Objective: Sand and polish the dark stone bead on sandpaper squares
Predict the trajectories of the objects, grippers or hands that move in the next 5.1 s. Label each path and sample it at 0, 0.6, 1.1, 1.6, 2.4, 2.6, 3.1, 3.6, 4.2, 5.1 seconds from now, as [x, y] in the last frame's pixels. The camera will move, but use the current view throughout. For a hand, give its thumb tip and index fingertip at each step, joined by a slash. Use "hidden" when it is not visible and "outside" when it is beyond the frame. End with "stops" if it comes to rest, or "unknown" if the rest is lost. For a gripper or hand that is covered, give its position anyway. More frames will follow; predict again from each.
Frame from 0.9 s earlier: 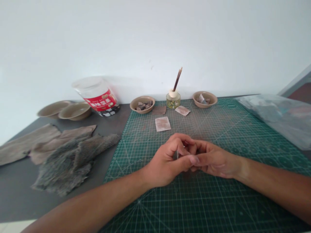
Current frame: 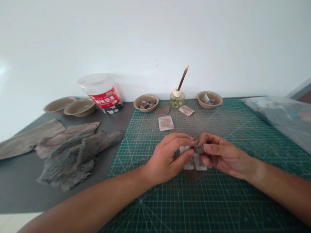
dark stone bead: [199, 149] [197, 150] [198, 152] [198, 152] [198, 149] [198, 149] [196, 146] [199, 148] [190, 157] [191, 157]
worn sandpaper square: [194, 161] [194, 161] [194, 161] [194, 161] [194, 161] [194, 161] [194, 161] [194, 161] [185, 160] [182, 163]
left hand: [192, 152]/[195, 146] [198, 159]/[195, 147] [199, 161]/[196, 148] [200, 161]/[197, 149] [197, 155]/[196, 147] [197, 154]/[197, 147] [192, 153]/[200, 153] [194, 156]/[199, 146] [179, 163]/[181, 156] [181, 168]/[180, 156]
right hand: [204, 147]/[203, 147] [203, 148]/[201, 148] [203, 151]/[201, 152] [203, 151]/[199, 150] [203, 148]/[197, 145] [202, 147]/[197, 145] [202, 148]/[196, 144] [203, 146]/[198, 145] [191, 161]/[191, 159] [195, 162]/[190, 161]

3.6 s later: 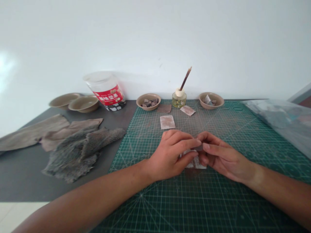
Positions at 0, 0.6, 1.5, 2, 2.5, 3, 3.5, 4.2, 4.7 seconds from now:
dark stone bead: [199, 147] [190, 156] [191, 156] [188, 154] [190, 163] [194, 156] [192, 142] [191, 163] [194, 152]
worn sandpaper square: [194, 161] [186, 158] [183, 160] [183, 162] [182, 160] [185, 160] [187, 158] [183, 160] [186, 160]
left hand: [195, 154]/[199, 145] [179, 161]/[181, 154] [181, 165]/[180, 154] stops
right hand: [203, 145]/[199, 144] [191, 160]/[190, 158] [195, 160]/[190, 160] [192, 157]/[191, 158] [192, 158]/[195, 162] [193, 160]/[195, 163] [193, 154]/[195, 157] [193, 158]/[195, 164] [193, 160]/[195, 164]

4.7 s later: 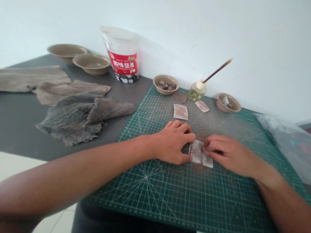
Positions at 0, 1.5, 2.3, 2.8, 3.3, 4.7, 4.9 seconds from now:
dark stone bead: [205, 149] [205, 157] [207, 140] [201, 142] [199, 160] [213, 151] [217, 148]
worn sandpaper square: [200, 154] [201, 154] [203, 153] [203, 155] [199, 153] [216, 160] [216, 160]
left hand: [191, 159]/[190, 146] [191, 160]/[190, 146] [191, 160]/[190, 146] [191, 160]/[191, 146] [191, 160]/[191, 146] [206, 160]/[206, 142] [215, 156]/[212, 139]
right hand: [202, 156]/[203, 160] [203, 157]/[205, 161] [204, 152]/[205, 155] [205, 149]/[205, 153] [204, 157]/[205, 160] [216, 156]/[215, 148] [225, 150]/[219, 144]

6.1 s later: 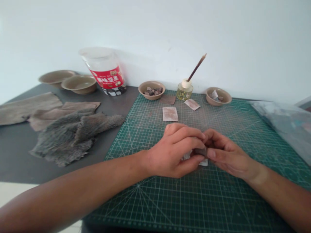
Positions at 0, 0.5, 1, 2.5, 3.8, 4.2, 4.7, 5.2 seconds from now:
dark stone bead: [201, 152] [197, 153] [202, 156] [197, 154] [202, 146] [193, 151] [194, 148] [195, 145]
worn sandpaper square: [197, 159] [197, 159] [197, 159] [197, 159] [197, 159] [189, 153] stops
left hand: [202, 157]/[203, 150] [205, 161]/[204, 154] [202, 154]/[205, 153] [205, 162]/[202, 159] [182, 140]/[195, 140] [183, 157]/[187, 149] [183, 158]/[183, 149] [182, 158]/[183, 148]
right hand: [208, 152]/[203, 144] [204, 156]/[198, 147] [207, 158]/[200, 149] [204, 156]/[201, 150] [201, 152]/[199, 146] [194, 156]/[192, 152] [196, 155]/[190, 155] [196, 155]/[195, 157]

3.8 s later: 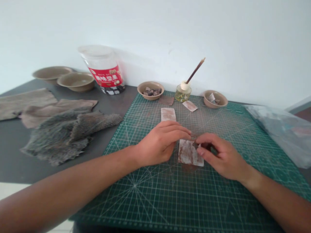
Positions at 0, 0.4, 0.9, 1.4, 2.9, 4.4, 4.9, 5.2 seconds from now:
dark stone bead: [198, 147] [190, 152] [191, 149] [192, 146] [189, 157] [195, 146] [187, 150] [186, 154]
left hand: [180, 140]/[192, 141] [180, 157]/[184, 149] [180, 158]/[180, 150] [179, 159]/[180, 148] stops
right hand: [198, 152]/[196, 147] [190, 156]/[188, 153] [193, 155]/[187, 156] [193, 155]/[192, 158] [191, 158]/[192, 162] [195, 154]/[194, 157] stops

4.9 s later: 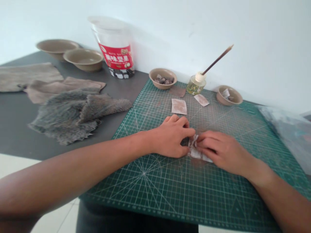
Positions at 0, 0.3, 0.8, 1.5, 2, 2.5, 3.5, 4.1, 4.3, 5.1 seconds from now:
dark stone bead: [196, 144] [195, 148] [201, 153] [198, 140] [201, 141] [204, 143] [196, 150] [227, 129] [236, 133] [216, 142]
worn sandpaper square: [197, 151] [194, 148] [198, 149] [198, 150] [197, 146] [199, 149] [195, 149] [203, 147] [210, 148] [210, 148]
left hand: [188, 150]/[191, 141] [189, 150]/[191, 141] [189, 150]/[191, 141] [189, 150]/[191, 141] [189, 150]/[191, 141] [189, 149]/[191, 141] [189, 150]/[191, 141] [192, 148]/[195, 133] [204, 148]/[205, 125] [217, 139]/[211, 142]
right hand: [204, 148]/[202, 150] [203, 149]/[202, 152] [204, 149]/[203, 154] [204, 147]/[203, 152] [203, 153]/[202, 158] [203, 149]/[203, 153] [202, 148]/[202, 152] [229, 131]/[228, 129] [242, 133]/[230, 127] [221, 142]/[216, 144]

